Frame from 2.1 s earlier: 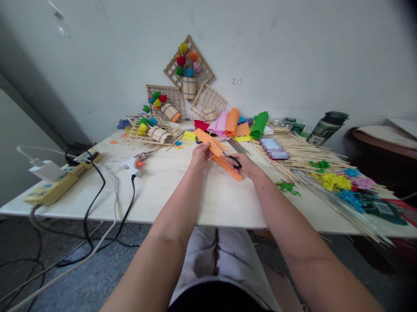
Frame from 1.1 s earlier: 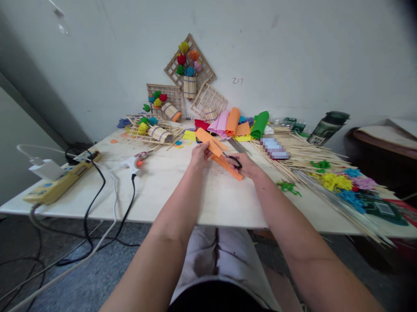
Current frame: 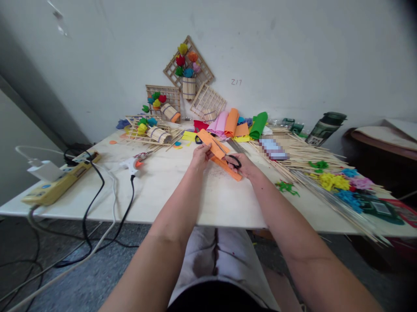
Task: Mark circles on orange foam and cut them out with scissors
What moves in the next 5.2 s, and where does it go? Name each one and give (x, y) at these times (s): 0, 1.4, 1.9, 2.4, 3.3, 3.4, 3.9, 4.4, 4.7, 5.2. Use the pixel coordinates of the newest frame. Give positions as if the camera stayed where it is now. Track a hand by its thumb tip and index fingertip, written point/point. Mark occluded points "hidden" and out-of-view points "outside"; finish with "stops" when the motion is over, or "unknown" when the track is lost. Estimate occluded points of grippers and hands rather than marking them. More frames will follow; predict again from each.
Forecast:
wide orange foam strip: (213, 144) (215, 147) (215, 146) (214, 146) (217, 149) (217, 149) (216, 149) (216, 150) stops

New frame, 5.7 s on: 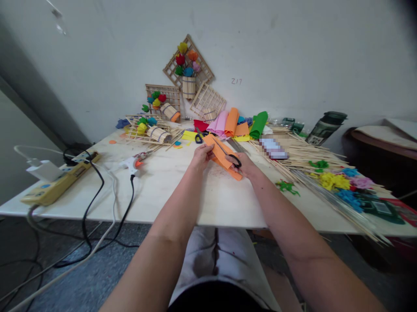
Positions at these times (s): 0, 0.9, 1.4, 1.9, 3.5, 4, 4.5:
right hand: (223, 157)/(229, 160) (223, 158)/(228, 161) (223, 158)/(227, 160) (223, 158)/(223, 157) (223, 156)/(231, 160) (224, 156)/(226, 158) (225, 155)/(224, 150)

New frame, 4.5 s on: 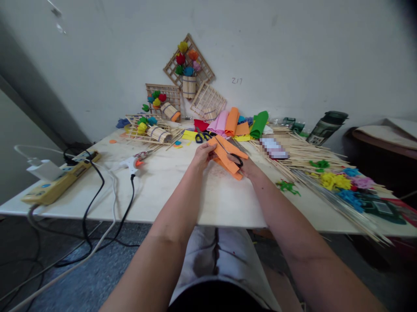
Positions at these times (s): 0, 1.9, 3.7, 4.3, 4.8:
black-handled scissors: (231, 156) (231, 156) hidden (247, 146) (254, 142)
wide orange foam strip: (223, 156) (225, 159) (221, 156) (218, 149) (226, 163)
narrow orange foam strip: (233, 148) (238, 152) (247, 154) (247, 154) (239, 160)
left hand: (218, 145)/(214, 147) (220, 146)/(214, 148) (210, 147)/(208, 147) (204, 145)/(203, 145) (215, 158)/(217, 144)

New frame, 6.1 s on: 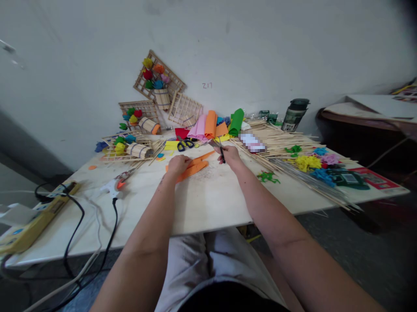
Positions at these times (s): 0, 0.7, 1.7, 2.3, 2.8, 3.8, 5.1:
black-handled scissors: (222, 152) (220, 153) (237, 144) (232, 145) (225, 149) (221, 152) (223, 148)
wide orange foam strip: (192, 170) (192, 170) (192, 173) (166, 176) stops
narrow orange foam strip: (202, 158) (202, 145) (221, 145) (216, 148) (208, 150) (205, 149) (207, 156)
left hand: (191, 161)/(191, 163) (194, 152)/(194, 155) (197, 170)/(192, 169) (190, 152)/(189, 151) (202, 156)/(203, 158) (191, 155)/(196, 150) (200, 162)/(200, 157)
right hand: (214, 148)/(217, 152) (212, 151)/(215, 153) (230, 144)/(234, 141) (224, 146)/(228, 144) (219, 141)/(221, 145) (215, 149)/(216, 150) (217, 151)/(218, 144)

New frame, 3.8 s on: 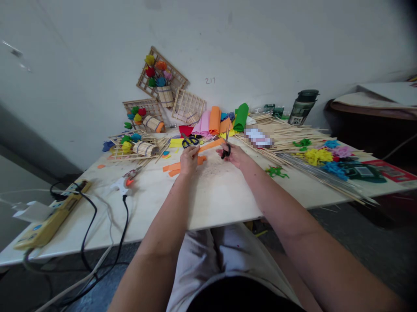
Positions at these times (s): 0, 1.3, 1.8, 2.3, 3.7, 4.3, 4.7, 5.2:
black-handled scissors: (227, 147) (228, 144) (227, 144) (222, 152) (219, 155) stops
narrow orange foam strip: (210, 146) (213, 152) (210, 152) (199, 144) (203, 148) stops
left hand: (197, 152)/(202, 147) (205, 159)/(205, 153) (205, 154)/(200, 154) (196, 149)/(191, 150) (199, 152)/(195, 151) stops
right hand: (220, 145)/(222, 145) (223, 147)/(224, 140) (222, 148)/(224, 140) (216, 148)/(217, 152) (213, 152)/(213, 157) stops

